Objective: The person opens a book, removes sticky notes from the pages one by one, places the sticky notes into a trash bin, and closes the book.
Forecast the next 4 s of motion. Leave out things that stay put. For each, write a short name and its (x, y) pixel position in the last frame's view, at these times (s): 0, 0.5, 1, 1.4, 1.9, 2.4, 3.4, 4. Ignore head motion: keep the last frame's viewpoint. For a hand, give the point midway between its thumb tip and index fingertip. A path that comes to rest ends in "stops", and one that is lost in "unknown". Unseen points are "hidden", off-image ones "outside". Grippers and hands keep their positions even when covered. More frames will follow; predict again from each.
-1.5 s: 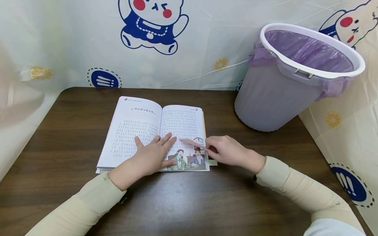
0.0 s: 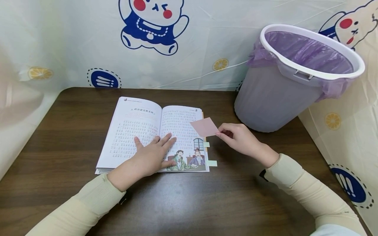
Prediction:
pink square sticky note: (204, 128) (209, 116) (212, 109) (218, 101) (232, 82) (250, 62) (317, 16) (332, 27)
right hand: (212, 136) (217, 126) (222, 116) (228, 108) (243, 93) (262, 74) (318, 38) (332, 44)

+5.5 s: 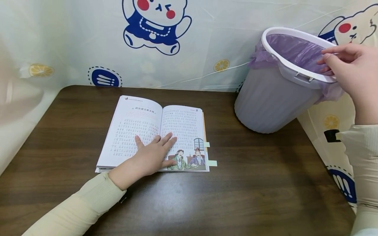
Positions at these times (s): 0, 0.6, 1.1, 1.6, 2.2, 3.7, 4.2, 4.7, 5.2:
light green sticky strip: (207, 144) (207, 144) (207, 144) (207, 144) (207, 144) (205, 143) (205, 140) (203, 135) (196, 127)
right hand: (320, 54) (314, 50) (287, 68) (252, 88) (220, 111) (199, 144) (198, 141) (196, 135) (189, 127)

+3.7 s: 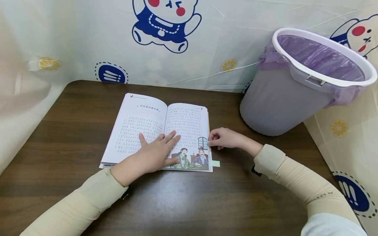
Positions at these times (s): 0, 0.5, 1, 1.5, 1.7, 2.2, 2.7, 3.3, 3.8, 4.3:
light green sticky strip: (210, 143) (211, 140) (209, 135) (203, 126) (197, 125) (191, 127) (191, 133) (193, 138) stops
left hand: (174, 148) (173, 147) (173, 144) (174, 138) (177, 136) unknown
right hand: (204, 144) (203, 140) (201, 135) (195, 127) (190, 124) (186, 125) (191, 133) (191, 140) stops

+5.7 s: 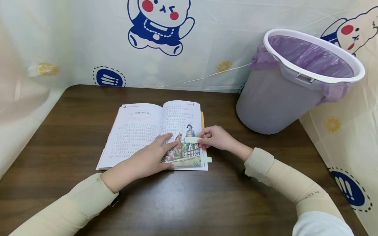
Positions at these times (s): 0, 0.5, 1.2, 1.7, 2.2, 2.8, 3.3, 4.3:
light green sticky strip: (193, 140) (194, 140) (198, 138) (198, 134) (205, 124) (215, 111) (228, 90) (281, 61)
right hand: (192, 142) (194, 142) (197, 142) (198, 137) (204, 126) (214, 111) (228, 93) (286, 63)

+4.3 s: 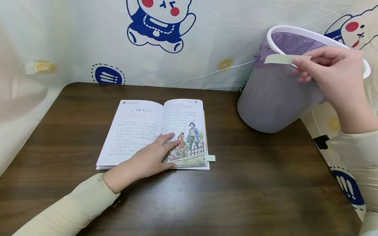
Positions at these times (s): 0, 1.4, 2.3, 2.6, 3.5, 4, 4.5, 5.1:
right hand: (291, 61) (321, 52) (314, 46) (306, 51) (256, 89) (225, 113) (209, 139) (206, 153)

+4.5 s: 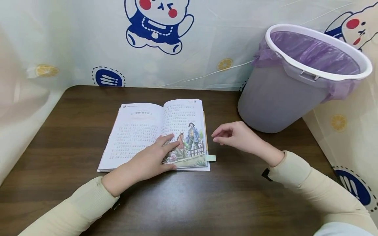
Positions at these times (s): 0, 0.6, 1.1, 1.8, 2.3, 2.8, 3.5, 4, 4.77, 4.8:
light green sticky strip: (211, 158) (211, 158) (211, 156) (209, 156) (198, 156) stops
left hand: (172, 155) (172, 155) (171, 154) (167, 147) (130, 128) (105, 120) (168, 163) (169, 164) unknown
right hand: (209, 140) (206, 154) (203, 156) (202, 156) (199, 158) (197, 157) (197, 155) (196, 155) (197, 159) (197, 160)

